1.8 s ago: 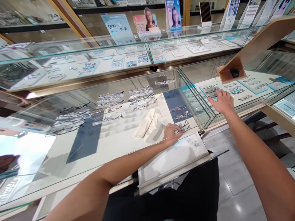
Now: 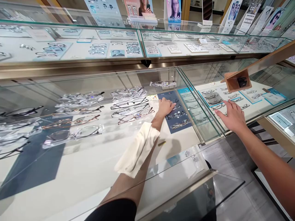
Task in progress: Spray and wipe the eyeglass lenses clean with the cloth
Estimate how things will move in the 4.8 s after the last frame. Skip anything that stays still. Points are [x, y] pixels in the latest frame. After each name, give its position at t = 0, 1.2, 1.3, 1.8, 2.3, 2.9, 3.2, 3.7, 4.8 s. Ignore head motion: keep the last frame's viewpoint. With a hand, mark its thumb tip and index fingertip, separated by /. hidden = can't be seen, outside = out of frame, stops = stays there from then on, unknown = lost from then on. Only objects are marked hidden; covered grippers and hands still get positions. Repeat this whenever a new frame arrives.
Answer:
thin-framed eyeglasses with tag: [163, 84] [163, 84] [163, 84] [163, 84] [163, 84] [163, 84] [163, 84] [166, 83] [204, 155]
left hand: [175, 103]/[172, 108] [169, 103]/[172, 100] [168, 103]/[172, 99] [169, 103]/[172, 101] [188, 118]/[188, 120] [219, 166]/[213, 165] [292, 196]/[260, 186] [163, 81]/[166, 82] [183, 158]/[196, 145]
right hand: [216, 109]/[222, 101] [217, 108]/[224, 100] [218, 108]/[225, 100] [218, 108]/[225, 100] [215, 107]/[222, 100] [211, 105]/[218, 98] stops

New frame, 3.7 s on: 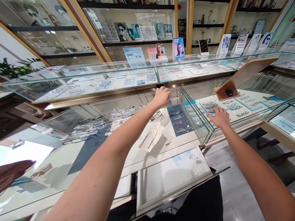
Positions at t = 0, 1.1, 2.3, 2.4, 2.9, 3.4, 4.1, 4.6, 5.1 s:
thin-framed eyeglasses with tag: [171, 98] [189, 136] [172, 110] [173, 109] [175, 109] stops
cream cleaning cloth: [153, 137] [153, 137] [153, 137] [153, 137] [153, 137] [153, 137] [153, 137] [153, 137] [137, 142]
left hand: [169, 97]/[172, 98] [179, 143]/[189, 137] [176, 114]/[172, 110] [177, 113]/[173, 110] [181, 109]/[177, 110] [181, 109]/[179, 110] [197, 129]/[197, 130] [194, 145]/[194, 141] [147, 144]/[148, 136]
right hand: [207, 112]/[214, 107] [207, 112]/[214, 106] [209, 114]/[215, 108] [210, 115]/[216, 108] [213, 115]/[220, 109] [215, 115]/[220, 108] [210, 114]/[217, 108] [210, 110]/[216, 106] [177, 112]/[176, 112]

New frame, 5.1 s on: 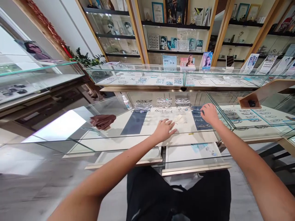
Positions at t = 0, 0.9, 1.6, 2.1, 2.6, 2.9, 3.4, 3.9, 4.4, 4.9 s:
cream cleaning cloth: [177, 122] [116, 122] [116, 120] [119, 118] stops
bunch of brown wire-framed eyeglasses: [183, 109] [182, 108] [176, 146] [183, 133] [180, 128] [179, 129] [179, 129] [180, 128] [179, 128] [175, 126]
left hand: [175, 129]/[175, 125] [118, 124]/[115, 126] [115, 124]/[112, 126] [125, 127]/[124, 124] [123, 128]/[122, 126] stops
right hand: [201, 111]/[200, 111] [189, 109]/[188, 111] [185, 148]/[184, 148] [188, 133]/[187, 134] [183, 128]/[183, 129] [183, 130]/[182, 131] [181, 130]/[181, 131] [181, 128]/[181, 129] [181, 129]/[181, 129] [174, 149]/[171, 143]

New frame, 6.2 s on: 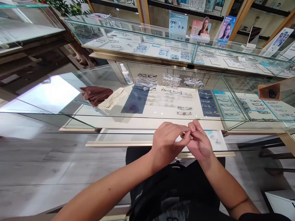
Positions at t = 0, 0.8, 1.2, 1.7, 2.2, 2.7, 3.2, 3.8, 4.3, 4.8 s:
bunch of metal-framed eyeglasses: [194, 83] [194, 83] [194, 83] [194, 83] [194, 83] [194, 83] [194, 83] [194, 83] [191, 84] [184, 106]
left hand: [187, 129]/[190, 132] [186, 131]/[188, 136] [184, 132]/[185, 139] [187, 131]/[189, 134] [188, 130]/[189, 134] [188, 129]/[186, 134] [183, 128]/[185, 133] [133, 99]/[133, 103] [129, 101]/[127, 104] [132, 102]/[132, 103]
right hand: [189, 130]/[198, 131] [190, 133]/[200, 133] [188, 133]/[197, 133] [189, 132]/[197, 130] [189, 131]/[196, 132] [188, 131]/[196, 134] [187, 130]/[195, 131] [196, 94]/[196, 94] [196, 86]/[195, 87] [194, 109]/[191, 111]

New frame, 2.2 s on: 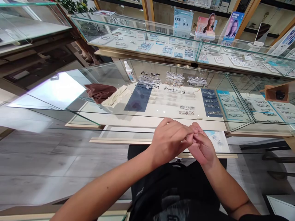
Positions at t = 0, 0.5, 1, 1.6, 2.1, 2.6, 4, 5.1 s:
bunch of metal-framed eyeglasses: [197, 83] [197, 83] [197, 83] [197, 83] [195, 83] [187, 105] [186, 105] [186, 99]
left hand: [190, 131]/[191, 134] [190, 129]/[189, 134] [186, 129]/[188, 134] [136, 97]/[136, 101] [132, 99]/[131, 102] [135, 101]/[135, 102] [129, 104]/[128, 106] [132, 101]/[130, 103]
right hand: [191, 132]/[199, 132] [191, 131]/[199, 135] [189, 130]/[197, 131] [200, 94]/[199, 94] [200, 85]/[198, 87] [197, 109]/[194, 111] [188, 104]/[187, 104] [195, 86]/[195, 86]

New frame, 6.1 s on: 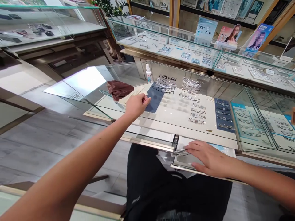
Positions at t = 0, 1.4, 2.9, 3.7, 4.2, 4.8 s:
thin-framed eyeglasses in clear sleeve: [181, 152] [195, 107] hidden [199, 102] stops
dark-rimmed eyeglasses with tag: [189, 98] hidden [189, 97] [184, 134] [173, 113] [172, 114]
left hand: [149, 98]/[145, 103] [140, 103]/[138, 104] [145, 98]/[145, 98] [145, 99]/[145, 97] [144, 99]/[143, 97] [142, 97]/[145, 94]
right hand: [192, 163]/[185, 151] [195, 106]/[195, 104] [187, 104]/[188, 100] [187, 141]/[187, 136] [174, 119]/[175, 119] [173, 121]/[173, 120]

